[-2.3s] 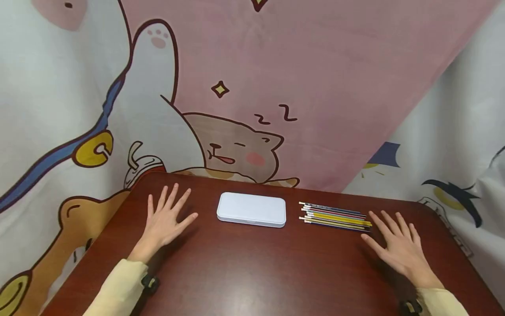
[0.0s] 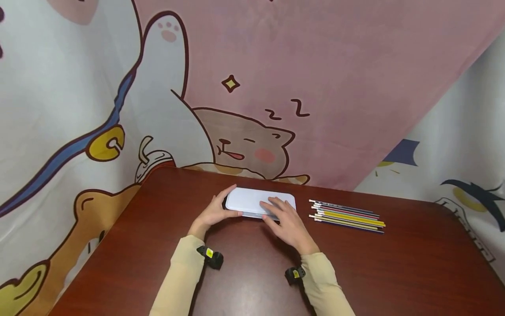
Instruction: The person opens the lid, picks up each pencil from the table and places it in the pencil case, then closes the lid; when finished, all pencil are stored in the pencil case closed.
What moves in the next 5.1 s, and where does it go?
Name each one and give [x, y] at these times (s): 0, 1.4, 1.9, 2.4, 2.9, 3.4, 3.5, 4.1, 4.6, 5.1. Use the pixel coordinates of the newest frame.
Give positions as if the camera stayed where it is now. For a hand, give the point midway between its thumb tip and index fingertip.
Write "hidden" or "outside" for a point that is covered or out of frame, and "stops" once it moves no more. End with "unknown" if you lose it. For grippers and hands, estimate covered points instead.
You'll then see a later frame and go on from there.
right hand: [267, 211] [270, 209] [275, 210] [293, 214] [295, 202] [296, 190] [296, 188] [304, 178] [303, 178] [305, 182]

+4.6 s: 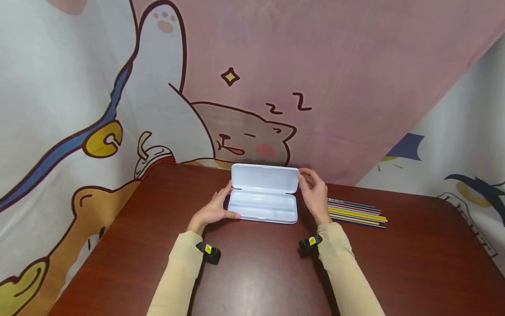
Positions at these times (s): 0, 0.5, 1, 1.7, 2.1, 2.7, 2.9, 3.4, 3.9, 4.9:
dark blue pencil: [353, 223] [353, 223] [353, 223] [353, 223] [353, 223] [353, 223] [353, 223] [349, 221] [350, 225] [335, 220]
right hand: [305, 173] [306, 177] [321, 197] [357, 214] [369, 221] [378, 225] [377, 226] [376, 229] [377, 230] [362, 226]

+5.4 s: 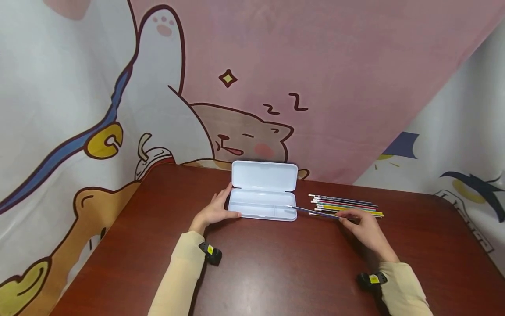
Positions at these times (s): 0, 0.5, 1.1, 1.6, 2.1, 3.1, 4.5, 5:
dark blue pencil: [318, 212] [295, 206] [273, 200] [264, 202] [263, 203] [262, 204] hidden hidden
right hand: [345, 218] [321, 211] [297, 201] [286, 202] [284, 204] [286, 203] [337, 213] [352, 217]

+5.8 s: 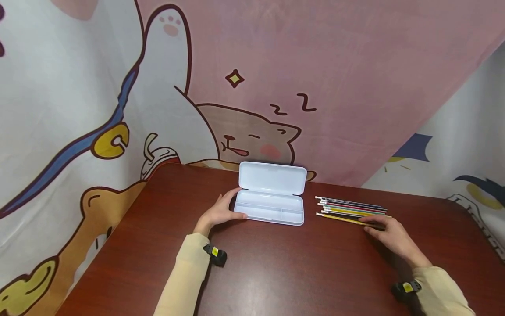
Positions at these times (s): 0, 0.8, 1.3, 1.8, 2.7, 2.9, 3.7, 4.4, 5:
yellow pencil: [350, 221] [351, 222] [346, 221] [338, 213] [313, 212] [309, 209] [282, 206] [271, 204] [270, 204]
right hand: [368, 225] [368, 226] [364, 224] [356, 217] [330, 215] [327, 213] [300, 209] [287, 205] [287, 205]

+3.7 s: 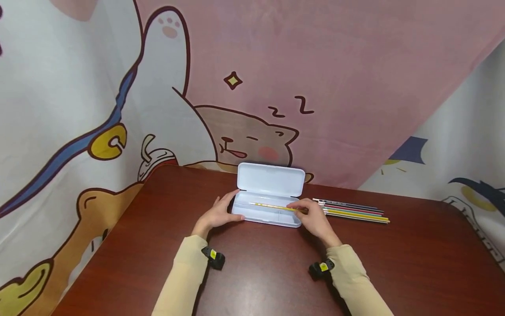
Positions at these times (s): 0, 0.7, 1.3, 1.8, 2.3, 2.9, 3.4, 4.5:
yellow pencil: [279, 207] [268, 205] stops
right hand: [298, 210] [285, 206] [284, 206] [283, 206] [292, 205] [319, 209] [349, 213] [371, 220]

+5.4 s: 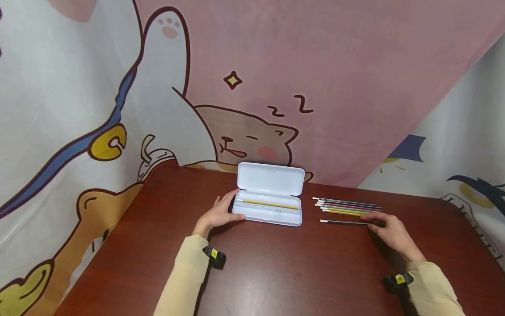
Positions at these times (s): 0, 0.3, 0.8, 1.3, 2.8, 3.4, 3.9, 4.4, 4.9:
black striped pencil: [353, 223] [347, 220] [336, 217] [327, 209] [280, 200] [269, 200] stops
right hand: [372, 224] [366, 225] [356, 221] [342, 213] [296, 203] [285, 202] [283, 203] [301, 202] [321, 207]

